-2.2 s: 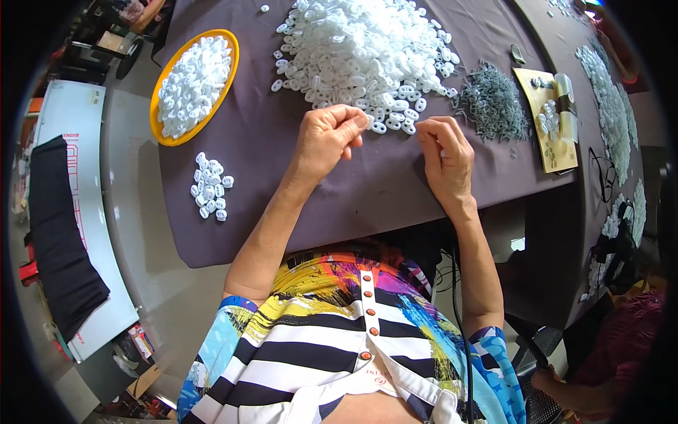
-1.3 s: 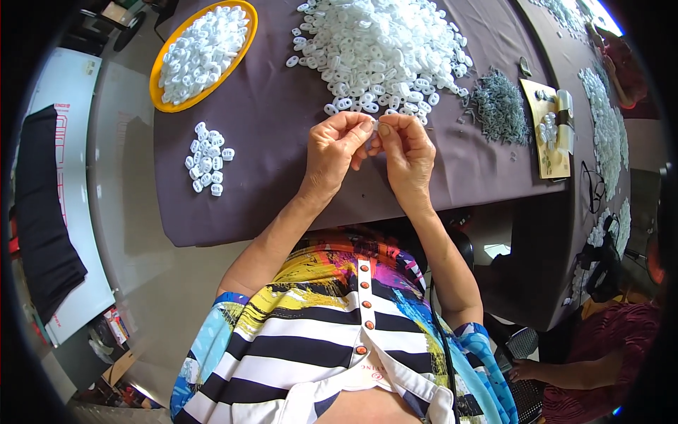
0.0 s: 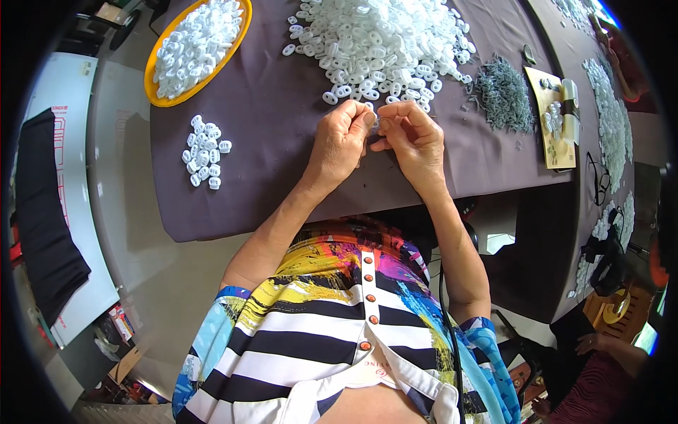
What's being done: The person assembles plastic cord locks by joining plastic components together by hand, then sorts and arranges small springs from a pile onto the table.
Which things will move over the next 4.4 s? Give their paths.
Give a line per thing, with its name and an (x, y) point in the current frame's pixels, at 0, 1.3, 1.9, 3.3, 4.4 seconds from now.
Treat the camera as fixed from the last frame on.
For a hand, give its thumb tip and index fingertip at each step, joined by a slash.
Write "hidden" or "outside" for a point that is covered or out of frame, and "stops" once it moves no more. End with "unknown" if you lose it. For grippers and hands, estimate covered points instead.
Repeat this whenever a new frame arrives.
white oval cord lock housing: hidden (393, 101) (392, 101) (387, 119) (392, 113)
right hand: (383, 121)/(378, 110) (389, 125)/(385, 119) (399, 100)/(400, 94) (389, 121)/(384, 105) (397, 118)/(394, 105)

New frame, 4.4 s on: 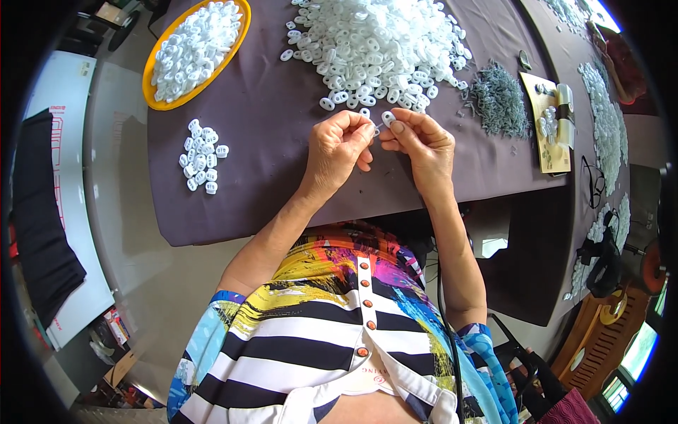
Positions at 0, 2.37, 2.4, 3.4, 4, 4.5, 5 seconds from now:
white oval cord lock housing: (389, 119) (381, 125) (381, 126) (381, 128) (383, 128) (381, 131) (380, 134)
right hand: (393, 124)/(390, 111) (377, 137)/(372, 112) (375, 138)/(372, 112) (373, 136)/(376, 116) (378, 136)/(378, 117) (376, 138)/(375, 119) (376, 141)/(375, 125)

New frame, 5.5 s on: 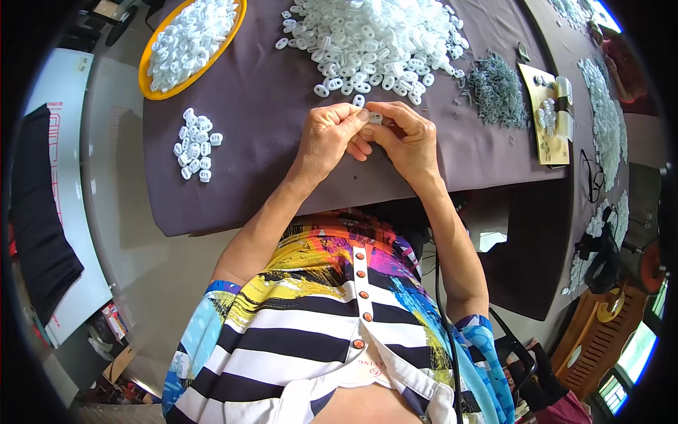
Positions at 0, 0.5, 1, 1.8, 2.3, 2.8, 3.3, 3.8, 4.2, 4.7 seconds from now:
white oval cord lock housing: (375, 118) (281, 129) (249, 136) stops
small metal spring: hidden hidden hidden (430, 115) (426, 116) (426, 120) (428, 130) hidden hidden hidden
left hand: (367, 110)/(373, 123) (276, 122)/(279, 131) (243, 118)/(233, 132) (429, 117)/(429, 114) (424, 114)/(424, 116) (423, 117)/(423, 119) (426, 125)/(422, 127) (418, 133)/(414, 132) (413, 132)/(411, 130) (411, 131)/(408, 132)
right hand: (370, 127)/(370, 109) (428, 120)/(427, 114) (459, 104)/(461, 102) (437, 113)/(429, 119) (432, 117)/(423, 119) (469, 116)/(472, 114) (443, 131)/(445, 126) (441, 142)/(443, 134) (445, 142)/(447, 131) (426, 133)/(432, 131)

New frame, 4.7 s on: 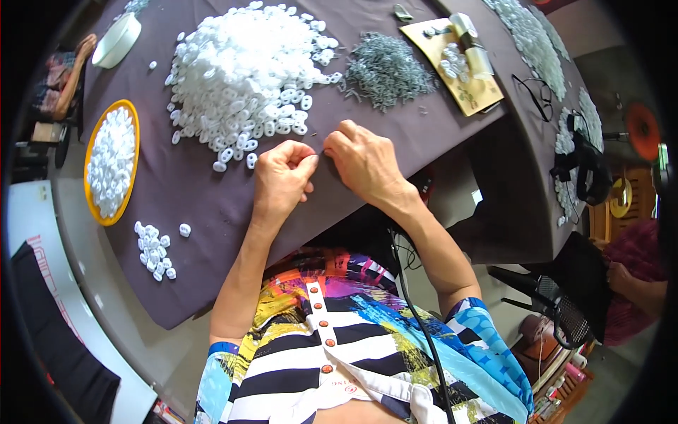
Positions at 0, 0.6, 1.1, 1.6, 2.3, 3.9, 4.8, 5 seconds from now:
right hand: (331, 151)/(335, 147) (418, 107)/(419, 103) (381, 121)/(383, 118) (372, 120)/(368, 112) (371, 112)/(365, 104) (431, 126)/(430, 120) (427, 115)/(430, 113) (426, 113)/(430, 108)

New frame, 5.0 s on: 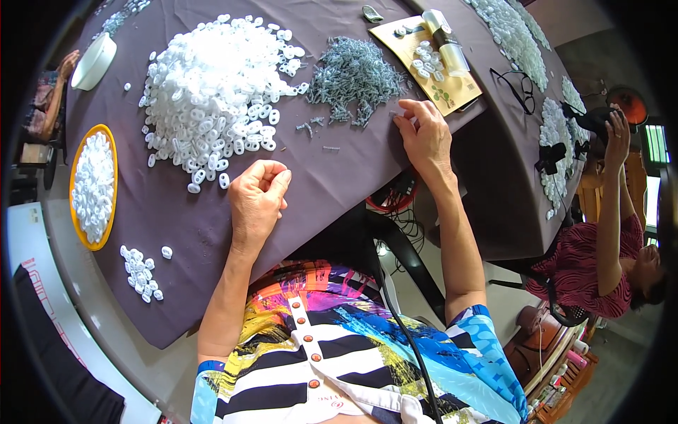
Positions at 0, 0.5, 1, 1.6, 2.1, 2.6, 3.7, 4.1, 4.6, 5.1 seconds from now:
left hand: (288, 171)/(286, 173) (289, 171)/(288, 172) (291, 171)/(288, 172) (292, 171)/(291, 172) (302, 149)/(304, 148) (314, 165)/(320, 169) (314, 164)/(318, 169) (317, 168)/(321, 174) (314, 159)/(316, 170) (312, 160)/(311, 166)
right hand: (400, 116)/(404, 111) (378, 137)/(382, 134) (337, 150)/(333, 145) (314, 129)/(321, 123) (319, 140)/(319, 137) (331, 170)/(333, 163) (349, 164)/(348, 157) (337, 176)/(337, 168) (338, 169)/(339, 165) (360, 153)/(361, 147)

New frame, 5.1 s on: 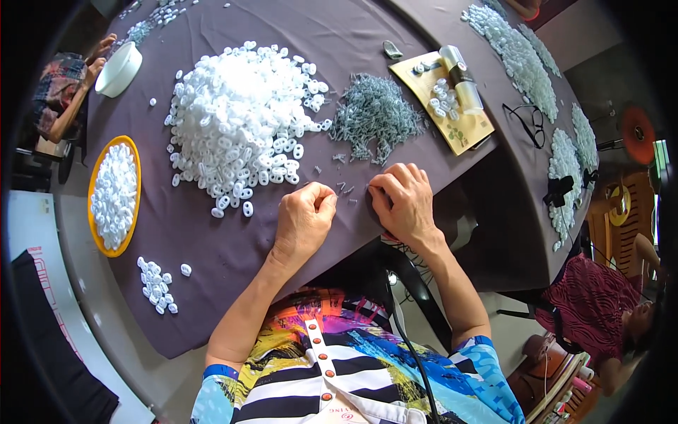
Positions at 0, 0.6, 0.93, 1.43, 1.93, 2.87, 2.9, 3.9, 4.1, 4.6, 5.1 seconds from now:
left hand: (332, 194)/(331, 199) (333, 197)/(332, 198) (333, 198)/(332, 200) (334, 199)/(333, 200) (333, 198)/(332, 200) (332, 200)/(332, 203) (333, 200)/(332, 202) (334, 202)/(335, 196) (343, 195)/(346, 189) (346, 195)/(351, 187) (326, 200)/(330, 191)
right hand: (377, 190)/(378, 184) (386, 120)/(386, 117) (373, 71)/(375, 69) (360, 69)/(355, 71) (356, 71)/(358, 69) (383, 177)/(385, 173) (382, 177)/(385, 173) (388, 190)/(389, 182) (383, 193)/(385, 184) (394, 185)/(394, 173) (426, 153)/(426, 142)

